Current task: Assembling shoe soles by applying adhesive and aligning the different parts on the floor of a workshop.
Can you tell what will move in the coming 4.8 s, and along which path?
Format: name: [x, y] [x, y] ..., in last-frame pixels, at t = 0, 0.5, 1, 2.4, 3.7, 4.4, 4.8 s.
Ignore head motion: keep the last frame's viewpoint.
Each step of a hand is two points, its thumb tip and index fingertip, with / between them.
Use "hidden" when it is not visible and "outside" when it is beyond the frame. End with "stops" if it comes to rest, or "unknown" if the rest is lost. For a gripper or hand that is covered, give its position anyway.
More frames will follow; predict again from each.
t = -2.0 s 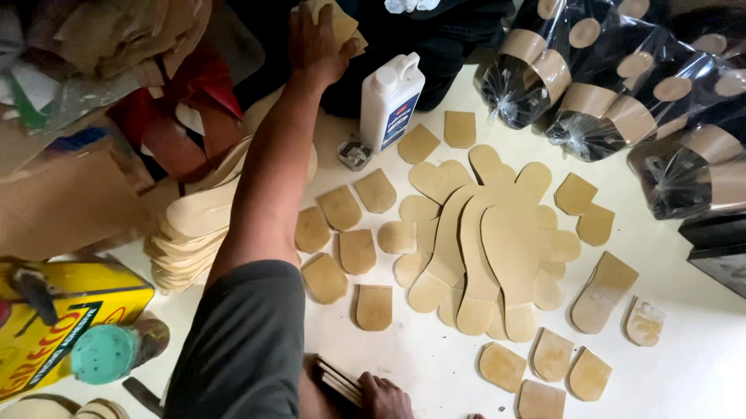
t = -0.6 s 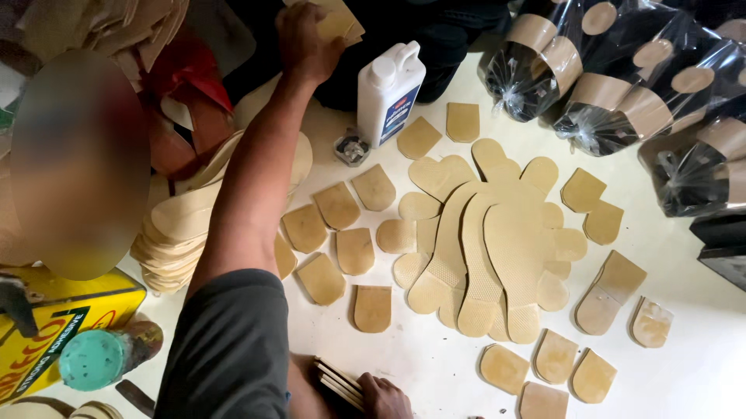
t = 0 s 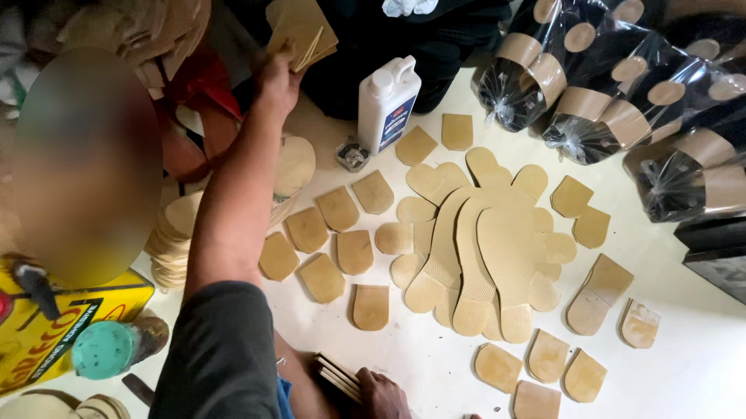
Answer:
stack of tan heel pieces: [303, 31] [283, 242] [365, 377] [344, 366] [353, 358] stops
small stack of brown heel pieces: [339, 378] [356, 371] [384, 399] hidden hidden hidden hidden
left hand: [293, 44]/[285, 43] [270, 228]/[297, 235] [340, 362]/[349, 337] [323, 354]/[341, 346] [328, 347]/[337, 333] stops
right hand: [348, 405]/[360, 384] [369, 389]/[377, 379] outside/[376, 404] [355, 389]/[357, 384] [356, 382]/[366, 387] stops

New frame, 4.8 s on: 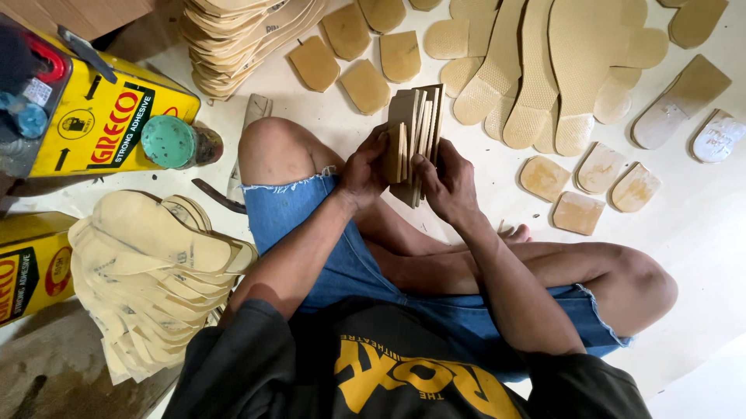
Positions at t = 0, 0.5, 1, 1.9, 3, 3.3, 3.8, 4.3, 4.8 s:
stack of tan heel pieces: [414, 140] [416, 137] [417, 136] [410, 135] [306, 221] [345, 177] [356, 159] [361, 154] [364, 141]
left hand: [387, 133]/[396, 122] [386, 131]/[396, 120] [382, 125]/[399, 120] [389, 141]/[381, 115] [324, 219]/[273, 181] [337, 180]/[325, 139] [347, 171]/[328, 129] [348, 171]/[325, 126] [394, 140]/[355, 113]
right hand: [414, 154]/[428, 166] [410, 159]/[429, 163] [393, 175]/[418, 142] [411, 161]/[422, 130] [325, 232]/[326, 189] [372, 171]/[379, 145] [404, 157]/[410, 147] [419, 146]/[424, 136] [419, 150]/[410, 136]

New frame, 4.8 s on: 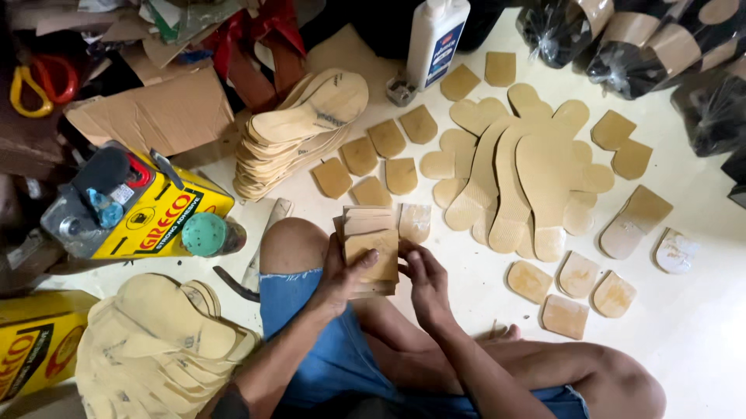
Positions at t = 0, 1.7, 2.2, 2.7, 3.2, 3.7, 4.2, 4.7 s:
stack of tan heel pieces: [371, 247] outside hidden hidden hidden hidden hidden hidden
small bunch of tan soles: [529, 180] [529, 180] [529, 180] [529, 180] [529, 180] [551, 185] [545, 183] [534, 174]
left hand: [393, 244]/[364, 221] [387, 45]/[388, 58] unknown
right hand: [414, 252]/[407, 240] [388, 258]/[386, 257] [392, 259]/[387, 253] [393, 267]/[392, 259] [434, 272]/[436, 240] [583, 210]/[575, 214] [554, 225]/[577, 197] [514, 213]/[555, 189]

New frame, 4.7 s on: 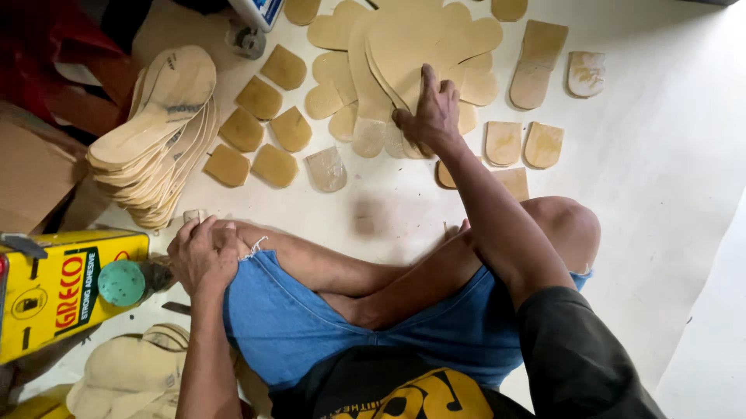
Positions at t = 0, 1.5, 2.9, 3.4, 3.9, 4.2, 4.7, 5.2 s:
small bunch of tan soles: [402, 64] [378, 73] [359, 100] [377, 175] [380, 192] stops
left hand: [229, 228]/[214, 219] [367, 48]/[352, 36] [329, 100]/[328, 63] [359, 188]/[348, 166] [350, 201]/[341, 195] [262, 216]/[260, 202] [283, 203]/[284, 191] [286, 203]/[285, 191]
right hand: [395, 115]/[424, 70] [391, 90]/[418, 66] [363, 106]/[381, 114] [389, 175]/[392, 162] [405, 130]/[417, 126] [428, 63]/[447, 70] [411, 54]/[453, 52] [413, 36]/[437, 46]

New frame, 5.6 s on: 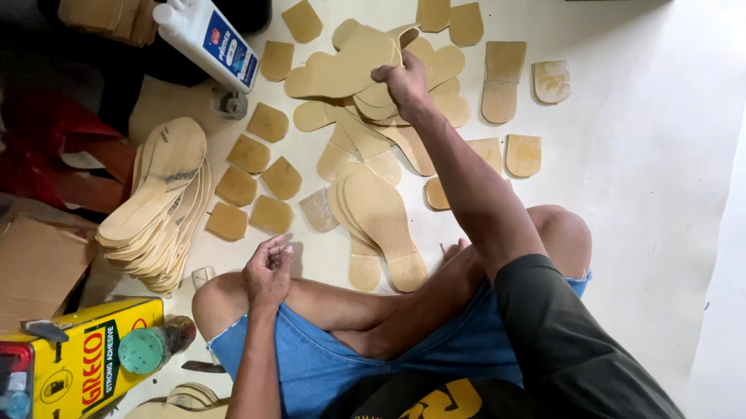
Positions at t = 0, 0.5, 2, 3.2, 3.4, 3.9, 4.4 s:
large fanned bunch of tan soles: [364, 70] hidden [378, 113] [660, 44] [673, 67] [633, 112] [624, 112]
left hand: [287, 249]/[284, 237] [332, 189]/[324, 175] [358, 117]/[357, 111] [261, 224]/[252, 212] [208, 270]/[199, 260] [220, 263]/[216, 254] [214, 263]/[211, 254]

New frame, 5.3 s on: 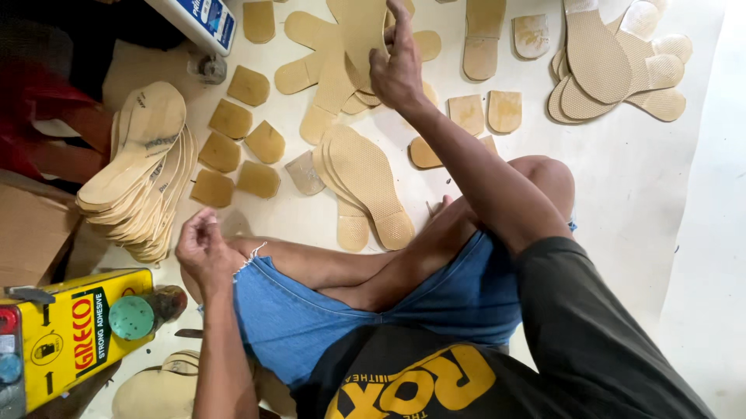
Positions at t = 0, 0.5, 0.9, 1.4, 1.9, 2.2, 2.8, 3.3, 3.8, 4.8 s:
tan textured sole: [365, 37] [272, 202] [258, 205] [258, 213] [256, 208] [260, 159] [291, 163] [298, 168] [301, 169] [297, 185]
tan heel piece: [465, 114] [465, 114] [457, 115] [460, 123] [374, 100] [330, 199] [320, 237] [323, 239] [326, 241] [313, 256]
left hand: [216, 217]/[215, 209] [274, 216]/[276, 200] [251, 223]/[270, 201] [226, 230]/[263, 204] [213, 231]/[245, 202] [215, 214]/[220, 187] [224, 223]/[240, 191] [224, 233]/[244, 196] [227, 235]/[248, 195] [238, 245]/[253, 208]
right hand: [380, 59]/[387, 4] [358, 130]/[368, 133] [437, 117]/[468, 103] [475, 96]/[469, 109] [374, 111]/[382, 100] [322, 210]/[325, 192] [318, 247]/[322, 231] [321, 252]/[325, 234] [323, 252]/[327, 234] [321, 261]/[324, 244]

